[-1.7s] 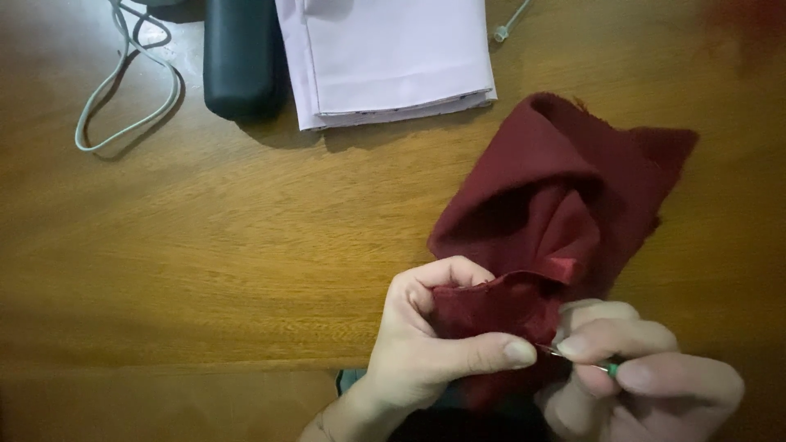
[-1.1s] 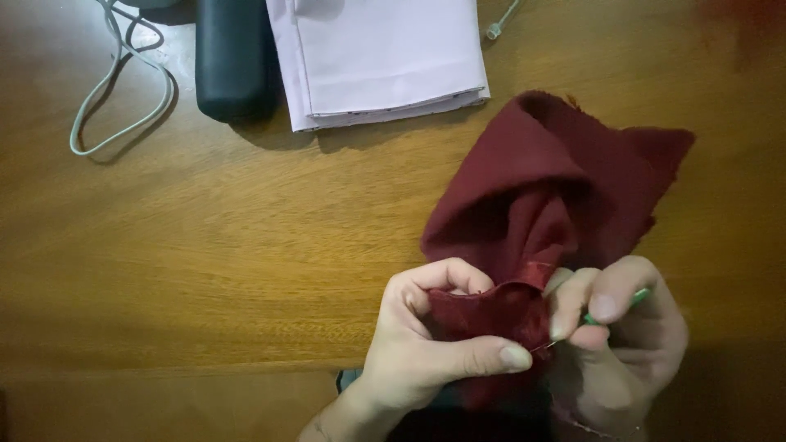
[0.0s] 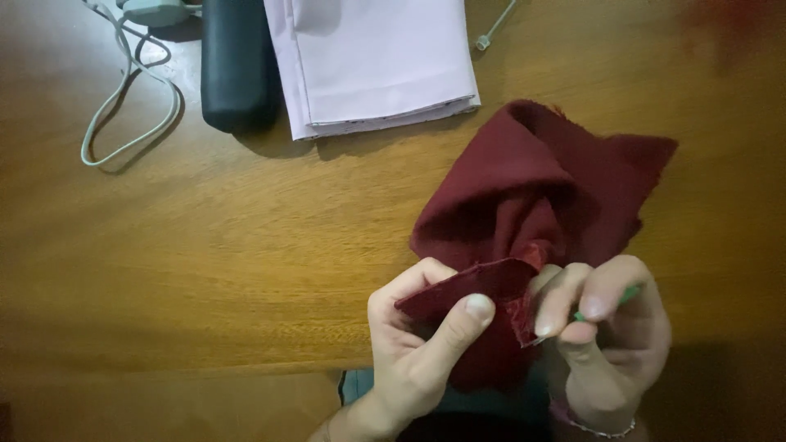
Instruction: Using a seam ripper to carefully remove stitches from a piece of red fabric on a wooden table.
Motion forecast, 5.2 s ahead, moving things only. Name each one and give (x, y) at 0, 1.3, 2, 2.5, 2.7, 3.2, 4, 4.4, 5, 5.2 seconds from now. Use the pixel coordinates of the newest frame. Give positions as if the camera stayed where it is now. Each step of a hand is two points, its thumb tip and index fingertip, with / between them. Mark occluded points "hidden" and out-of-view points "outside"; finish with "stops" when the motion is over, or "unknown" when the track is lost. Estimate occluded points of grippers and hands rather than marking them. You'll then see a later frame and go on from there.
dark red fabric: (522, 233) (525, 232) (534, 232) (550, 295) (553, 266) (516, 174) (532, 204) (532, 211) (548, 188) (548, 175)
green-handled seam ripper: (587, 313) (593, 349) hidden hidden hidden hidden hidden hidden hidden hidden
left hand: (484, 298)/(467, 314) (513, 324)/(504, 312) (507, 342)/(513, 318) (495, 401)/(527, 422) (512, 351)/(533, 372) (427, 241)/(419, 250) (439, 245)/(449, 252) (432, 245)/(449, 254) (458, 230)/(484, 293) (463, 217)/(502, 211)
right hand: (568, 329)/(590, 319) (540, 330)/(546, 313) (538, 369)/(623, 283) (599, 381)/(569, 375) (587, 357)/(565, 342) (499, 216)/(512, 224) (541, 276)/(517, 268) (561, 292)/(529, 282) (608, 212)/(551, 230) (591, 197)/(548, 210)

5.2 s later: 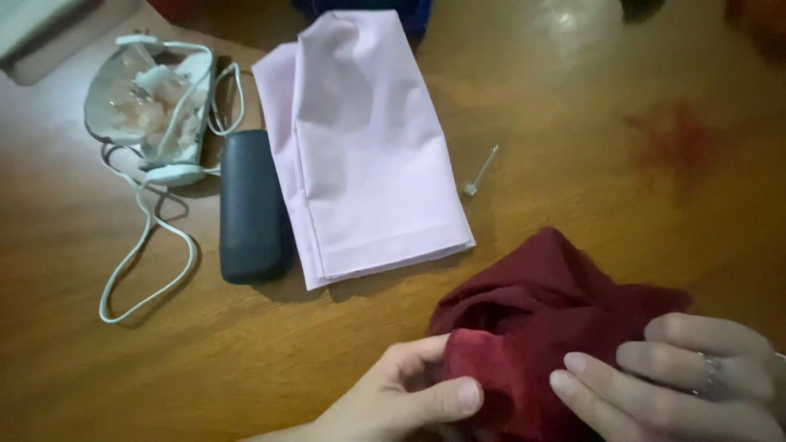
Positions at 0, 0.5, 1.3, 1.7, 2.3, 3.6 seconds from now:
dark red fabric: (547, 338) (524, 330) (509, 307) (497, 310) (494, 309) (492, 290)
green-handled seam ripper: hidden hidden hidden (577, 388) hidden (556, 301)
left hand: (477, 388)/(510, 363) (461, 372)/(485, 352) (466, 417)/(454, 275) (433, 325)/(457, 321) (432, 316)/(452, 319) (382, 327)/(346, 229)
right hand: (589, 362)/(553, 378) (573, 366)/(535, 357) (570, 372)/(535, 375) (535, 392)/(511, 379) (549, 387)/(513, 371) (528, 314)/(527, 288)

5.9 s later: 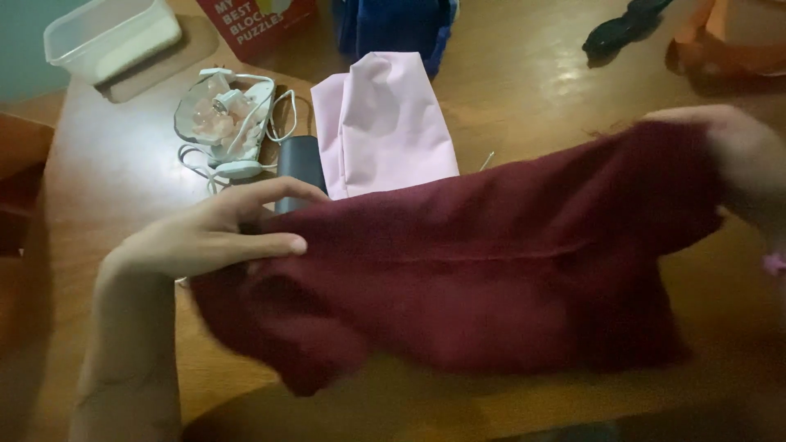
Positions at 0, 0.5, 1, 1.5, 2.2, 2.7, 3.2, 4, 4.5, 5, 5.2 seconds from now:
dark red fabric: (473, 258) (484, 263) (479, 291) (493, 304) (499, 300) (505, 294) (501, 290) (493, 312) (494, 318) (497, 358) (487, 357)
green-handled seam ripper: hidden hidden (591, 176) (574, 176) (583, 203) (590, 224) (634, 181) (687, 129) (718, 72) (694, 146) (685, 173)
clump of loose red threads: (619, 148) (619, 148) (619, 148) (619, 148) (619, 148) (619, 148) (619, 148) (631, 164) (626, 101) stops
left hand: (299, 247)/(329, 212) (429, 290)/(433, 253) (488, 386)/(480, 384) (489, 419)/(491, 414) (482, 426)/(517, 416) (481, 424)/(515, 409) (498, 424)/(521, 404) (477, 387)/(452, 395) (455, 415)/(442, 385) outside/(498, 439) outside

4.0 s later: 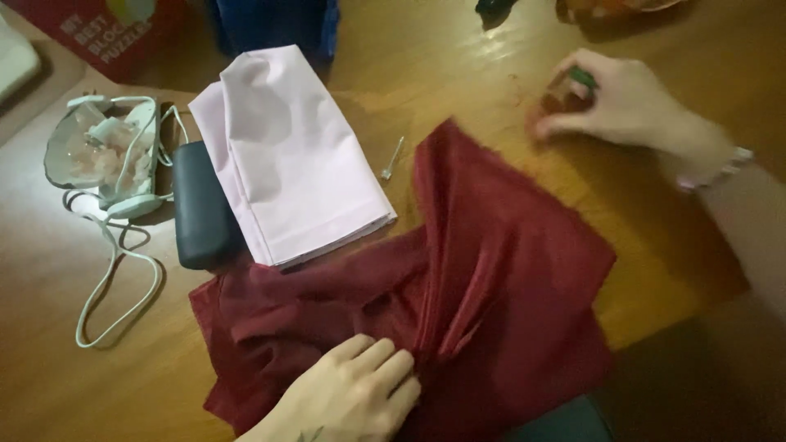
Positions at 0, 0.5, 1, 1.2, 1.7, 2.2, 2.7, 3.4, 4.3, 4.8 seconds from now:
dark red fabric: (424, 301) (428, 305) (427, 350) (414, 354) (435, 332) (414, 355) (397, 314) (392, 321) (404, 335) (377, 316)
green-handled seam ripper: (582, 79) (594, 19) (585, 97) (582, 126) (574, 194) (414, 285) (442, 309) (448, 327) (531, 338) (458, 330)
clump of loose red threads: (543, 120) (526, 58) (523, 58) (523, 58) (523, 58) (523, 58) (523, 58) (523, 58) hidden hidden
left hand: (417, 381)/(396, 393) (402, 412)/(386, 385) outside/(439, 430) outside (296, 381)/(264, 396) (401, 313)/(366, 303) (351, 298)/(357, 318) (374, 316)/(348, 255) (407, 346)/(389, 318) (370, 327)/(389, 310)
right hand: (546, 140)/(557, 92) (543, 33)/(554, 24) (373, 335)/(361, 311) (403, 249)/(390, 261) (549, 208)/(558, 196) (404, 303)/(401, 276) (418, 295)/(430, 293) (427, 314)/(431, 309) (535, 349)/(514, 384) (447, 336)/(449, 334)

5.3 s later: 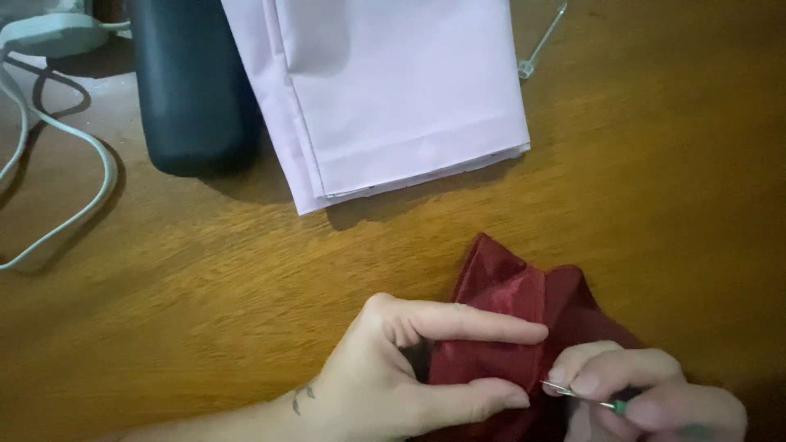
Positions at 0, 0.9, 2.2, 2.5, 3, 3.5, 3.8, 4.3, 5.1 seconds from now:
dark red fabric: (528, 350) (515, 361) (523, 377) (523, 381) (522, 383) (524, 382) (523, 381) (526, 381) (529, 373)
green-handled seam ripper: (614, 406) (608, 404) (633, 412) (615, 424) (605, 423) (606, 408) (611, 409) (608, 417) (596, 403)
left hand: (523, 400)/(544, 333) (518, 403)/(539, 344) (521, 416)/(544, 361) (522, 417)/(544, 362) (520, 417)/(545, 362) (520, 417)/(542, 359) (522, 416)/(541, 362) (523, 415)/(545, 366) (523, 411)/(539, 355)
right hand: (609, 414)/(639, 414) (605, 412)/(620, 414) outside/(646, 418) outside/(640, 441) outside/(627, 441) (598, 416)/(629, 411) (606, 425)/(641, 420) (597, 417)/(640, 429) (596, 416)/(617, 403)

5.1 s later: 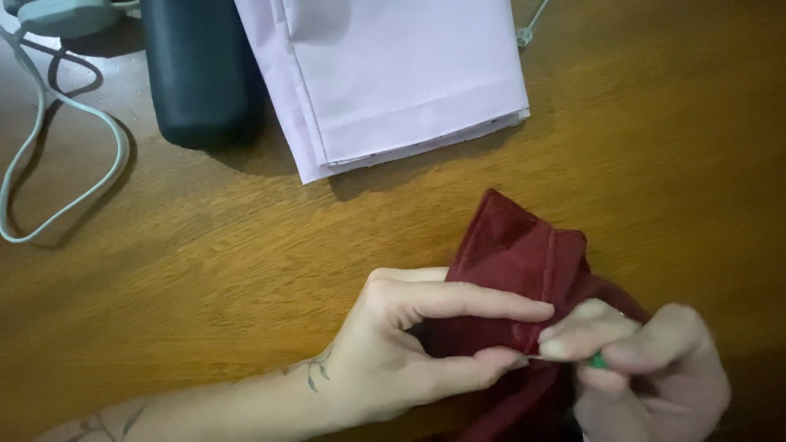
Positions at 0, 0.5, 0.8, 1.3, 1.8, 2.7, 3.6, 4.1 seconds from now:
green-handled seam ripper: (596, 361) (625, 362) (614, 379) (610, 385) (597, 359) (631, 333) (612, 367) (590, 379)
right hand: (596, 373)/(617, 359) (613, 396)/(653, 373) (607, 385)/(651, 393) (608, 405)/(637, 404) (590, 360)/(626, 369) (624, 339)/(664, 345) (563, 333)/(569, 328) (532, 355)/(546, 329)

